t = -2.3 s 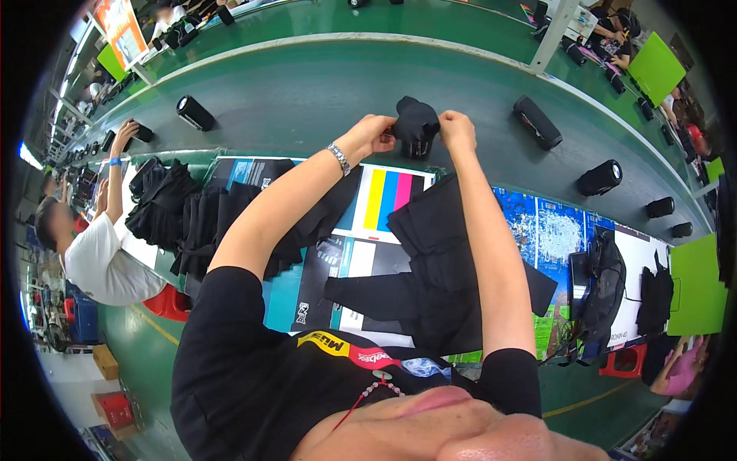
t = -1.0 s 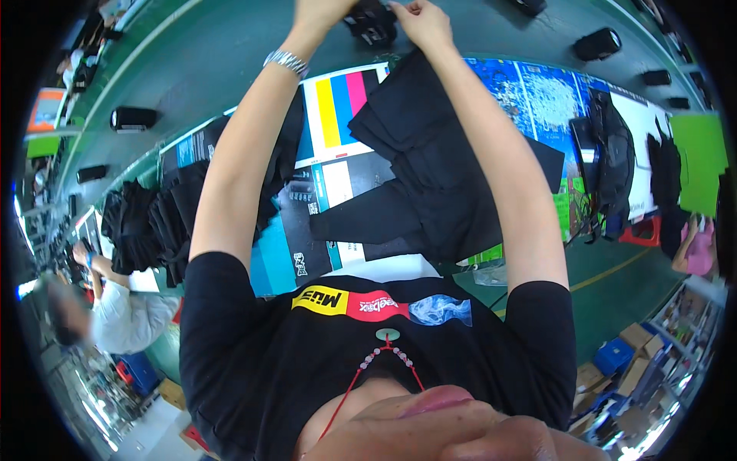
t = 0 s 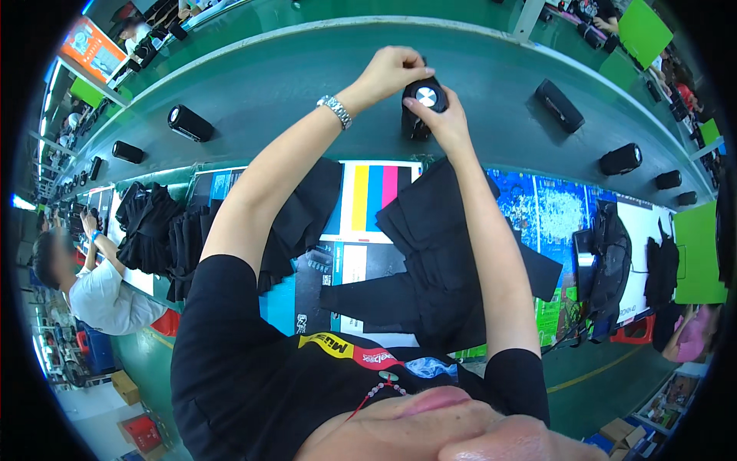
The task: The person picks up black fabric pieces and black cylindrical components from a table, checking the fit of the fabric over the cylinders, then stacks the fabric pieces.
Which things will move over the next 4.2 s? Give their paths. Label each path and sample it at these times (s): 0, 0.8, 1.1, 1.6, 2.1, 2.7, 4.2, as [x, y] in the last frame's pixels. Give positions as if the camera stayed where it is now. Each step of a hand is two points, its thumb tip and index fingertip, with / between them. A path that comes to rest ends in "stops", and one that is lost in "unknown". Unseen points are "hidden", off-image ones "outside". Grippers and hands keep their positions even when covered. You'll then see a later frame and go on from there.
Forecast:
black cylindrical speaker: [421, 109] [446, 104] [449, 111] [483, 139] stops
black fabric sleeve: [420, 109] [447, 99] [449, 118] [482, 141] stops
black fabric sleeve: [539, 274] [539, 274] [539, 274] [539, 274] [530, 259] [385, 220] [385, 228]
left hand: [430, 75]/[418, 78] [435, 55]/[458, 72] [430, 80]/[441, 88] [379, 89]/[389, 88] [365, 197]/[379, 187] [361, 217]/[366, 201] [361, 201]/[377, 201]
right hand: [411, 99]/[444, 84] [470, 57]/[444, 71] [455, 81]/[447, 87] [575, 178]/[570, 176] [538, 241]/[534, 232] [378, 192]/[377, 193] [406, 216]/[397, 207]

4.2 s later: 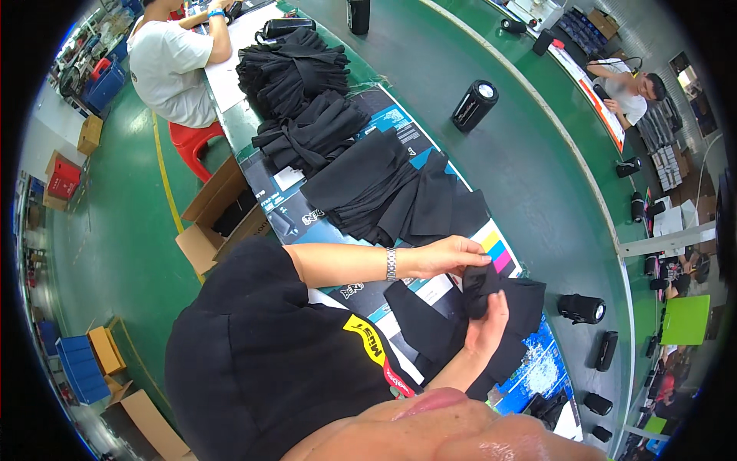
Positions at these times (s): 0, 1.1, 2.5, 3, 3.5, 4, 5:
black cylindrical speaker: [474, 105] [474, 105] [474, 105] [520, 165] [524, 171] [546, 175] [545, 218]
black fabric sleeve: [479, 288] [462, 341] [521, 145] [509, 171] [513, 176] [538, 175] [549, 214]
left hand: [487, 259]/[491, 267] [467, 299]/[467, 305] [528, 126]/[525, 135] [512, 151]/[512, 156] [528, 134]/[530, 147] [511, 114]/[544, 134] [576, 213]/[571, 203]
right hand: [494, 293]/[493, 281] [491, 323]/[476, 318] [528, 158]/[522, 155] [525, 176]/[520, 176] [527, 191]/[524, 189] [562, 185]/[542, 183] [557, 201]/[556, 206]

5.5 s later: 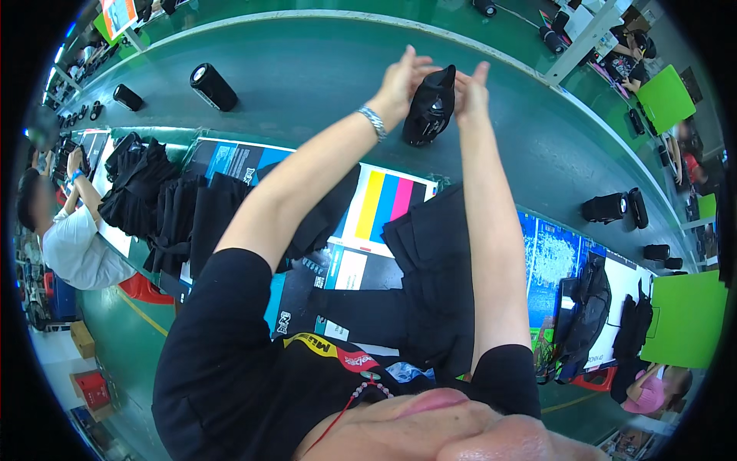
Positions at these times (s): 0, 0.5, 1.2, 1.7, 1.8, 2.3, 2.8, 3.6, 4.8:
black cylindrical speaker: [428, 113] [450, 121] [469, 178] stops
black fabric sleeve: [432, 104] [448, 127] [469, 193] stops
black fabric sleeve: [359, 315] [359, 315] [359, 315] [375, 307] [383, 309] [377, 277] [373, 260] [365, 261] [383, 244]
black fabric sleeve: hidden hidden [455, 265] [495, 266] [512, 269] [496, 282] stops
left hand: [410, 45]/[432, 59] [427, 81]/[443, 99] [437, 227]/[441, 189] [398, 289]/[397, 267] [391, 293]/[390, 277] [389, 255]/[389, 233] [380, 250]/[373, 251] [369, 241]/[366, 231] [361, 221]/[380, 221]
right hand: [485, 62]/[443, 68] [464, 93]/[453, 98] [459, 207]/[484, 187] [516, 264]/[518, 258] [521, 271]/[539, 269] [401, 244]/[399, 235] [417, 225]/[412, 217] [391, 253]/[386, 244] [412, 237]/[410, 226]

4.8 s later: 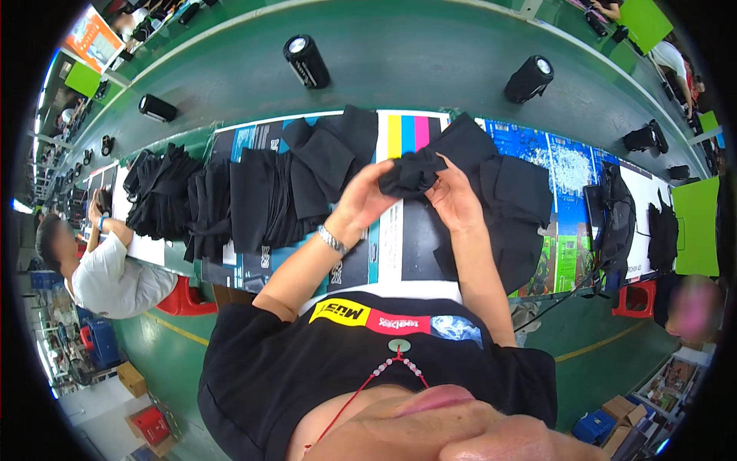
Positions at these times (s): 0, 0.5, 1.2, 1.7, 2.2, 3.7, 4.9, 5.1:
black cylindrical speaker: [306, 62] [306, 62] [306, 62] [306, 62] [306, 62] [306, 62] [429, 63] [445, 64]
black fabric sleeve: [411, 174] [419, 203] [433, 210] [357, 136] [349, 41] [406, 51] [431, 77] [447, 80]
left hand: [386, 161]/[403, 158] [382, 175]/[403, 179] [396, 198]/[410, 205] [333, 101]/[343, 105] [321, 37]/[325, 41] [380, 29]/[374, 42] [414, 54]/[411, 50] [412, 38]/[418, 46]
right hand: [435, 166]/[431, 157] [463, 173]/[439, 183] [460, 180]/[436, 187] [401, 136]/[386, 129] [370, 25]/[369, 22] [415, 46]/[416, 54] [446, 74]/[444, 71] [453, 76]/[451, 74]

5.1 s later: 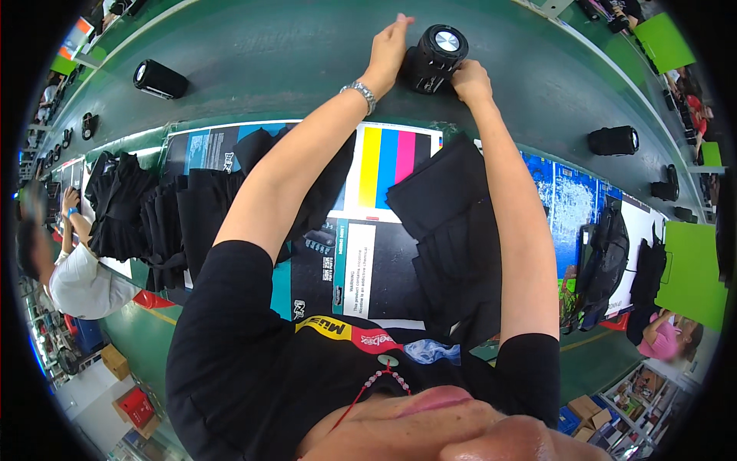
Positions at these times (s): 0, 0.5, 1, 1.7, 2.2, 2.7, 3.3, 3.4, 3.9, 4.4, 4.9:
black cylindrical speaker: [435, 59] [391, 46] [383, 49] [414, 57] [425, 52] [450, 59] [518, 122] stops
black fabric sleeve: [433, 65] [396, 44] [382, 38] [421, 45] [429, 41] [448, 66] [514, 124] stops
black fabric sleeve: [339, 167] [339, 167] [339, 167] [339, 167] [339, 167] [339, 167] [339, 167] [339, 167] [276, 182] [276, 191] [256, 204]
left hand: [393, 13]/[401, 23] [364, 5]/[376, 5] outside [424, 13]/[408, 13] outside [406, 20]/[434, 39] [309, 62]/[300, 54] [287, 96]/[272, 89] [263, 158]/[260, 146] [266, 150]/[268, 132] [262, 171]/[267, 150]
right hand: [441, 63]/[439, 59] [429, 39]/[424, 62] [371, 48]/[408, 9] [398, 37]/[413, 38] [501, 2]/[447, 5] [449, 30]/[438, 37] [530, 66]/[515, 70] [497, 70]/[485, 71] [320, 148]/[327, 145] [329, 145]/[329, 136] [306, 162]/[312, 144]

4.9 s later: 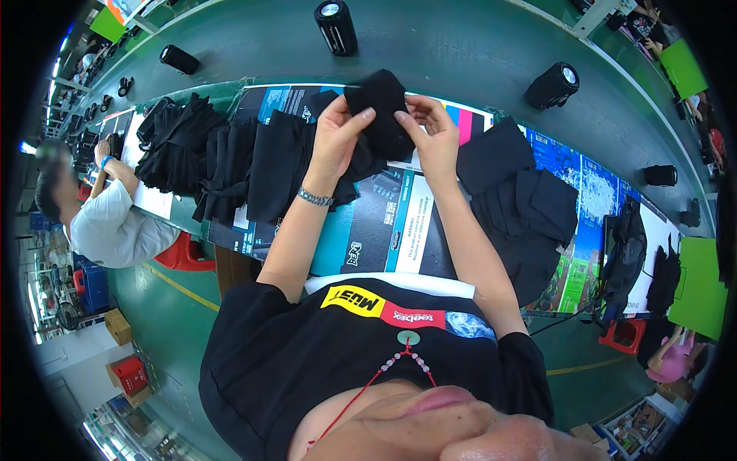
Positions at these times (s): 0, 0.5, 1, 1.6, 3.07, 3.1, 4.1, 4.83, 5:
black cylindrical speaker: [336, 28] [336, 28] [336, 28] [336, 28] [406, 27] [404, 28] [489, 7] [498, 12] [503, 13]
black fabric sleeve: [379, 113] [386, 132] [355, 34] [372, 5] [427, 46] [424, 45] [436, 37] [464, 42] [468, 41]
left hand: [369, 109]/[374, 97] [370, 107]/[376, 91] [333, 25]/[341, 26] [359, 6]/[360, 10] [402, 33]/[403, 34] [406, 33]/[405, 33] [434, 11]/[421, 3] [469, 18]/[466, 10] [476, 19]/[464, 13]
right hand: [400, 115]/[407, 103] [387, 114]/[386, 100] [393, 17]/[392, 18] [401, 7]/[399, 8] [440, 40]/[438, 43] [443, 42]/[443, 44] [454, 33]/[452, 55] [447, 45]/[467, 38] [453, 40]/[472, 42]

